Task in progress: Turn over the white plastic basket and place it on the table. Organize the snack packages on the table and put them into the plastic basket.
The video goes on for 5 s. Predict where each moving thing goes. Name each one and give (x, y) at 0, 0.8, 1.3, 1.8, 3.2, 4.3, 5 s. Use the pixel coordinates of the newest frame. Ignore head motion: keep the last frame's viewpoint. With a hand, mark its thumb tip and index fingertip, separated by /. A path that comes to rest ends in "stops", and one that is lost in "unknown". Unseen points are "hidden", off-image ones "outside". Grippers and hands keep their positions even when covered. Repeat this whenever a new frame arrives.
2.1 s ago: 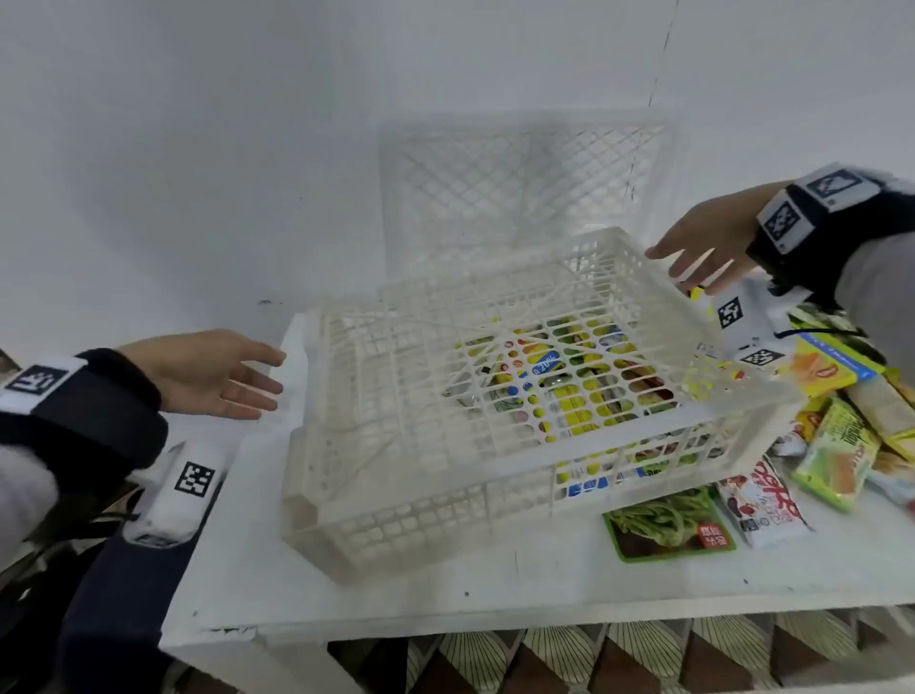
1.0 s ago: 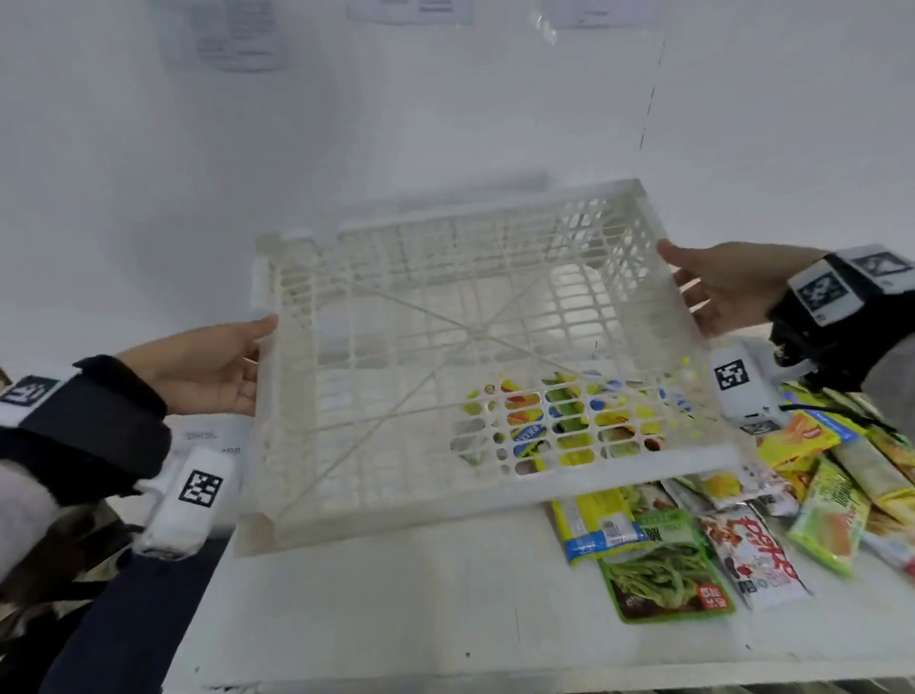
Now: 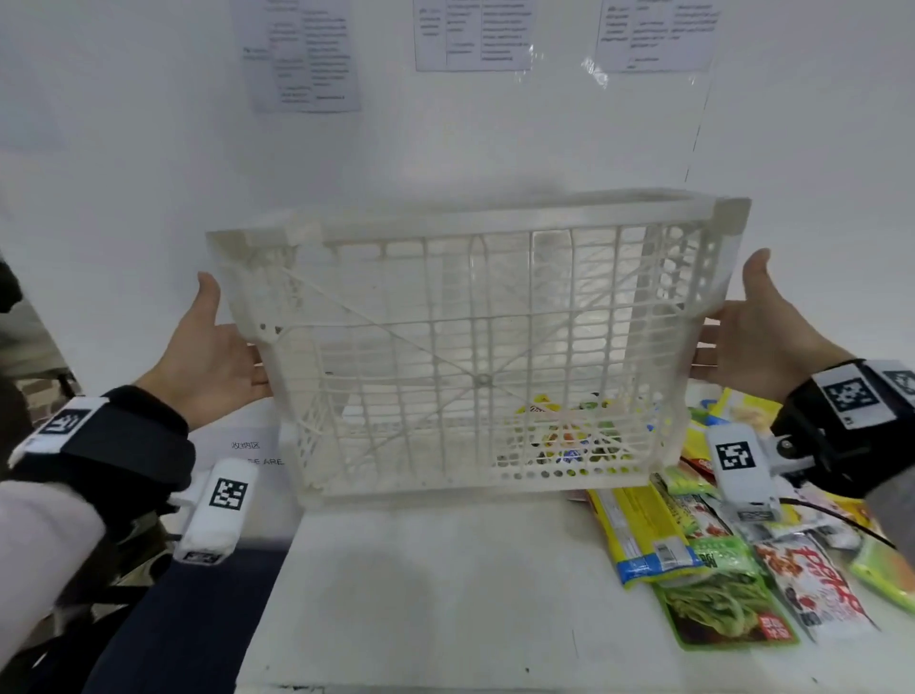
white plastic basket: (479, 351) (448, 340) (427, 350) (365, 446) (431, 482) (469, 471) (447, 472)
left hand: (211, 268)/(304, 313) (162, 252)/(256, 281) (139, 272)/(238, 307) (139, 422)/(181, 425) (236, 475)/(269, 462) (287, 457)/(304, 444) (514, 476)/(532, 437)
right hand: (754, 247)/(654, 312) (728, 243)/(628, 328) (664, 276)/(609, 326) (566, 448)/(521, 414) (610, 485)/(593, 462) (646, 474)/(631, 457) (733, 535)/(717, 502)

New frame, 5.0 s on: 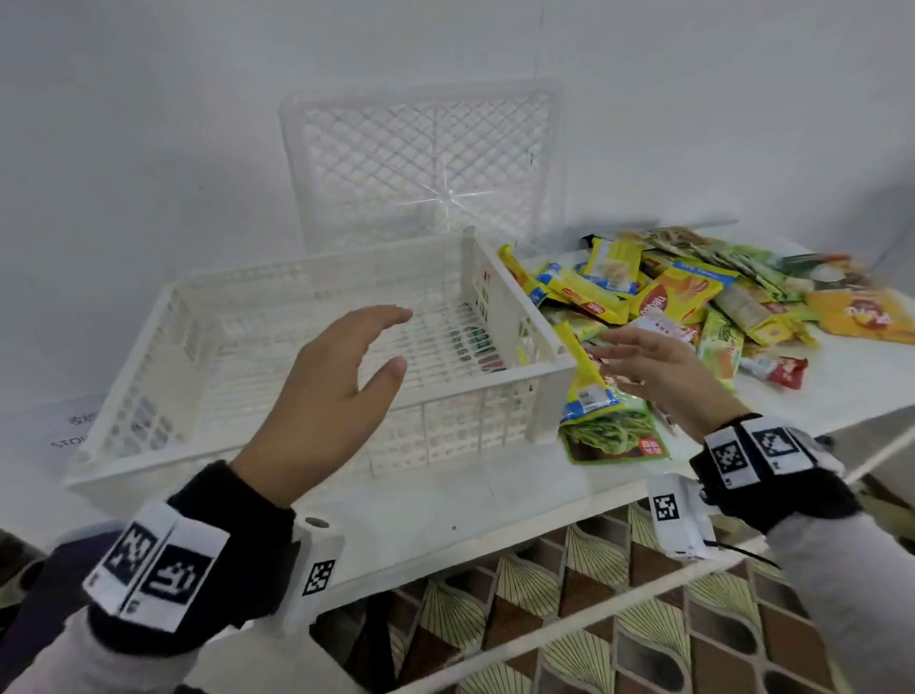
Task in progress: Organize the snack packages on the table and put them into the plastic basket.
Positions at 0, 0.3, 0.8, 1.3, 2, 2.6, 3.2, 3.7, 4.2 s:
yellow wafer pack with blue end: (583, 292) (583, 292) (583, 292) (598, 282) (686, 259) stops
yellow Nabati wafer pack with blue end: (520, 275) (520, 275) (520, 275) (520, 275) (514, 306) (527, 311) (544, 313) (524, 322) (534, 323)
long yellow wafer pack with barcode: (582, 375) (582, 375) (576, 358) (564, 355) (567, 352) (577, 347) (594, 346) (602, 367) (602, 367)
green vegetable snack pouch: (612, 432) (612, 432) (616, 428) (617, 435) (618, 429) (627, 421) (642, 416) (637, 424) (637, 424)
left hand: (406, 351)/(418, 307) (623, 384)/(630, 331) (671, 444)/(599, 356) (643, 441)/(584, 344) (638, 427)/(569, 335) (648, 423)/(584, 332) (658, 418)/(599, 328) (556, 308)/(512, 328) (563, 309)/(509, 319)
right hand: (610, 363)/(595, 340) (677, 356)/(657, 330) (727, 317)/(700, 293) (598, 301)/(572, 264) (492, 294)/(476, 283) (533, 321)/(493, 320) (541, 319)/(513, 316) (502, 309)/(491, 302) (523, 313)/(506, 312)

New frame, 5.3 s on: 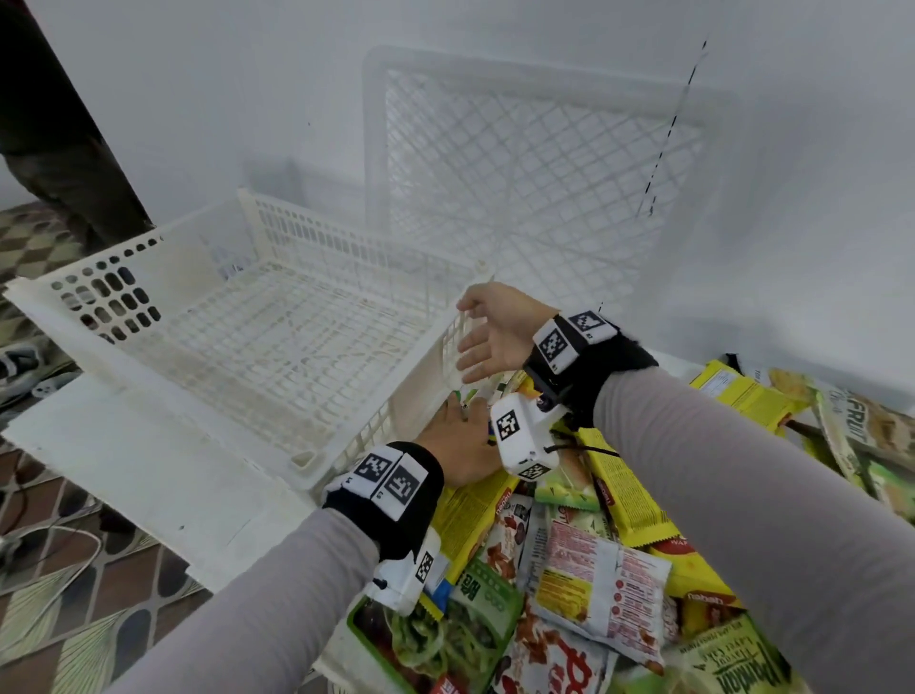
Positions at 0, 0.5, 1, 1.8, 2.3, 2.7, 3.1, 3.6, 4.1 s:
white plastic basket: (265, 351) (250, 341) (273, 328) (295, 332) (295, 332) (295, 332) (295, 332) (288, 329) (317, 350)
long yellow wafer pack with barcode: (465, 522) (465, 522) (465, 522) (449, 497) (455, 472) (459, 479) stops
green vegetable snack pouch: (443, 630) (443, 630) (443, 630) (475, 638) (461, 632) (432, 615) stops
white and red Popo snack packet: (555, 658) (555, 658) (555, 658) (555, 658) (559, 682) (551, 678) stops
right hand: (453, 310)/(466, 316) (401, 320)/(402, 324) (428, 315)/(438, 314) outside/(623, 590) outside/(625, 558) (627, 660)/(623, 545) (401, 498)/(424, 407) (328, 413)/(377, 364) (364, 450)/(354, 380)

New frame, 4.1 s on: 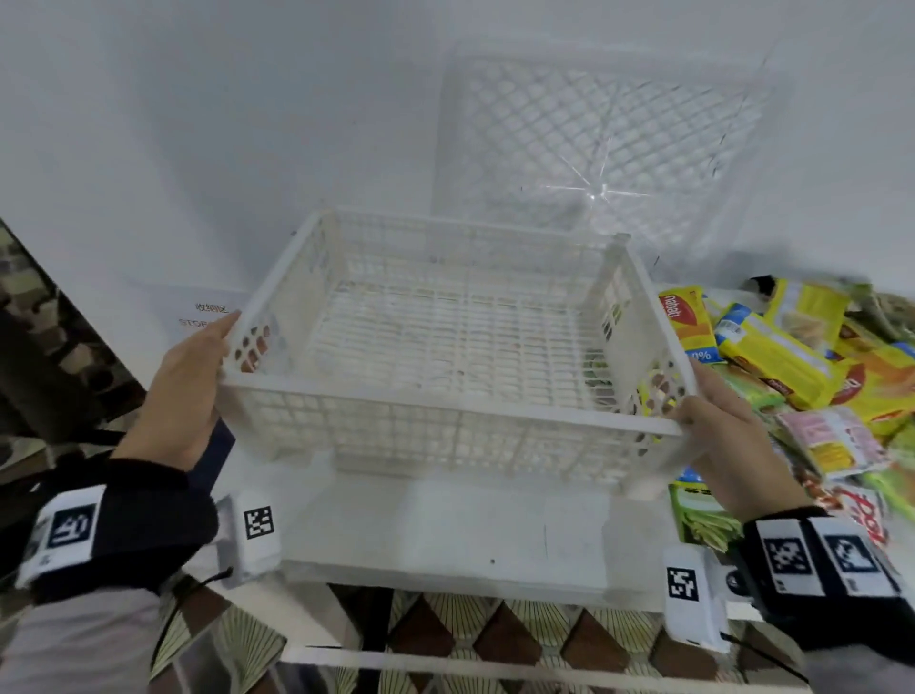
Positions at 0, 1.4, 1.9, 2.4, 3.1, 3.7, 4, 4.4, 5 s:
white plastic basket: (457, 358) (481, 358) stops
small pink and white snack packet: (833, 439) (833, 439) (833, 427) (742, 309) (753, 335) (740, 334) (726, 291) (800, 222) (698, 104)
yellow Nabati wafer pack with orange front: (875, 384) (875, 384) (839, 395) (902, 355) outside outside outside outside outside
yellow wafer pack with blue end: (779, 355) (779, 355) (779, 355) (769, 343) (775, 364) (776, 367) (770, 352) (866, 289) (838, 178)
yellow Nabati wafer pack with blue end: (688, 325) (688, 325) (688, 325) (702, 296) (697, 301) (687, 298) (694, 277) (750, 282) (641, 224)
left hand: (230, 339)/(267, 316) outside (826, 437)/(804, 382) (798, 341)/(709, 304) (798, 372)/(717, 315) (774, 376)/(690, 312) (748, 329)/(693, 296) (813, 258)/(775, 236) (726, 159)/(697, 141)
right hand: (677, 413)/(652, 356) (912, 454)/(887, 361) (897, 402)/(851, 350) outside outside outside outside outside (888, 180)/(889, 184)

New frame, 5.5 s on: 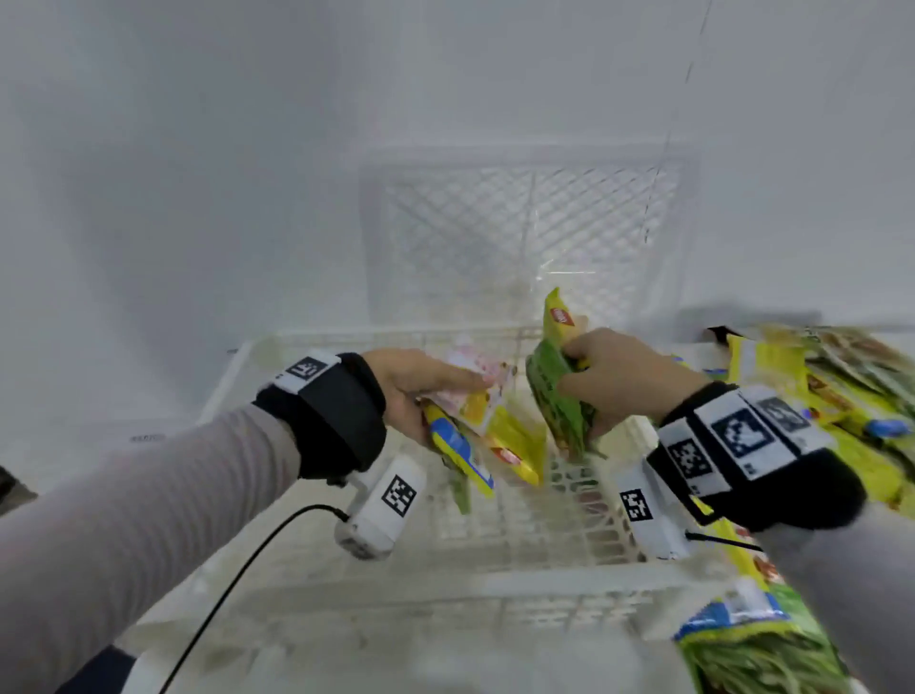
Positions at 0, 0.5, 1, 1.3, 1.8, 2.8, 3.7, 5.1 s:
small pink and white snack packet: (476, 379) hidden hidden hidden hidden hidden hidden (513, 415)
yellow Nabati wafer pack with orange front: (562, 326) (528, 486) (529, 497) (532, 500) (500, 421) (314, 428) (336, 432) (347, 434)
yellow wafer pack with blue end: (515, 436) (413, 477) stops
yellow Nabati wafer pack with blue end: (457, 446) (427, 437) (434, 447) (431, 456) (337, 371) (278, 394) (296, 430) (299, 437)
green vegetable snack pouch: (558, 398) (457, 447) stops
light green Pandan wafer packet: (459, 486) (374, 495) stops
left hand: (490, 399)/(490, 413) (435, 388)/(435, 376) (452, 455)/(466, 400) (452, 434)/(439, 413) (321, 360)/(308, 329) (279, 439)/(275, 388) (290, 429)/(295, 393) (322, 508)/(333, 413)
right hand: (560, 379)/(551, 376) (492, 375)/(485, 359) (509, 468)/(483, 405) (512, 471)/(515, 415) (497, 388)/(491, 374) (323, 454)/(347, 415) (381, 443)/(401, 416) (368, 499)/(368, 422)

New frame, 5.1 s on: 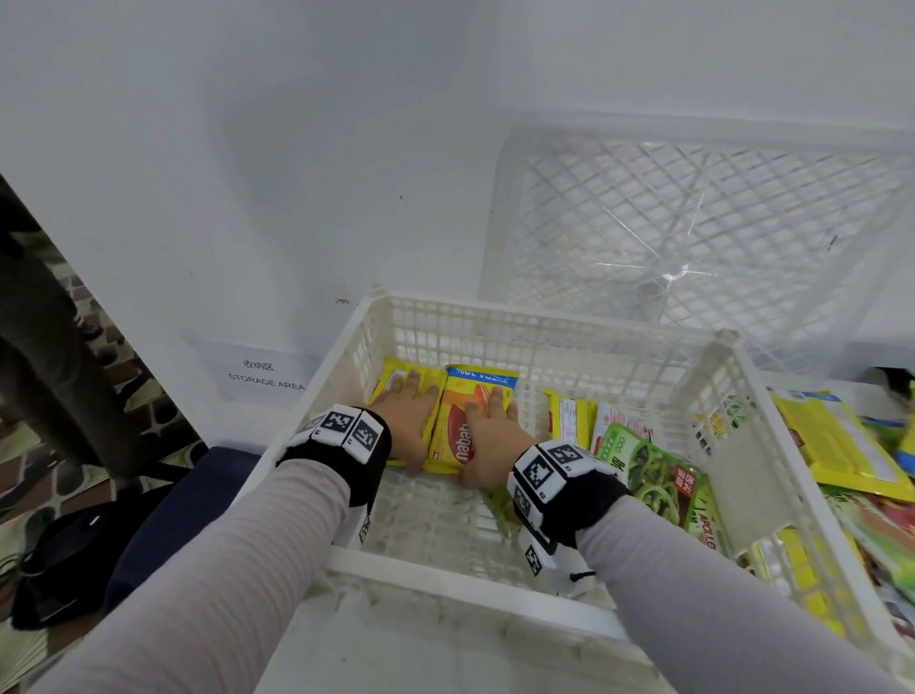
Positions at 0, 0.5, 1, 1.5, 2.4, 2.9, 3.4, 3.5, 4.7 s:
small pink and white snack packet: (626, 425) (619, 427) (612, 430) (605, 432) (602, 443) (604, 455) (638, 437) (637, 425) (555, 407)
yellow Nabati wafer pack with orange front: (472, 418) (529, 407) stops
yellow wafer pack with blue end: (569, 422) (569, 422) (601, 453) (583, 434) (417, 410) (407, 398) stops
light green Pandan wafer packet: (500, 508) (500, 508) (500, 508) (500, 508) (500, 508) (500, 508) (566, 513) (566, 514) (514, 380)
left hand: (412, 473)/(432, 381) (476, 405)/(480, 367) (578, 449)/(553, 389) (547, 421)/(568, 390) (442, 409)/(426, 362) (533, 419)/(532, 391) (561, 499)/(550, 453) (569, 491)/(553, 452) (485, 371)/(460, 334)
right hand: (459, 476)/(467, 399) (550, 410)/(549, 381) (604, 428)/(619, 402) (600, 438)/(611, 417) (592, 450)/(598, 421) (620, 437)/(611, 432) (644, 422)/(649, 431) (637, 405)/(648, 417) (573, 392)/(607, 372)

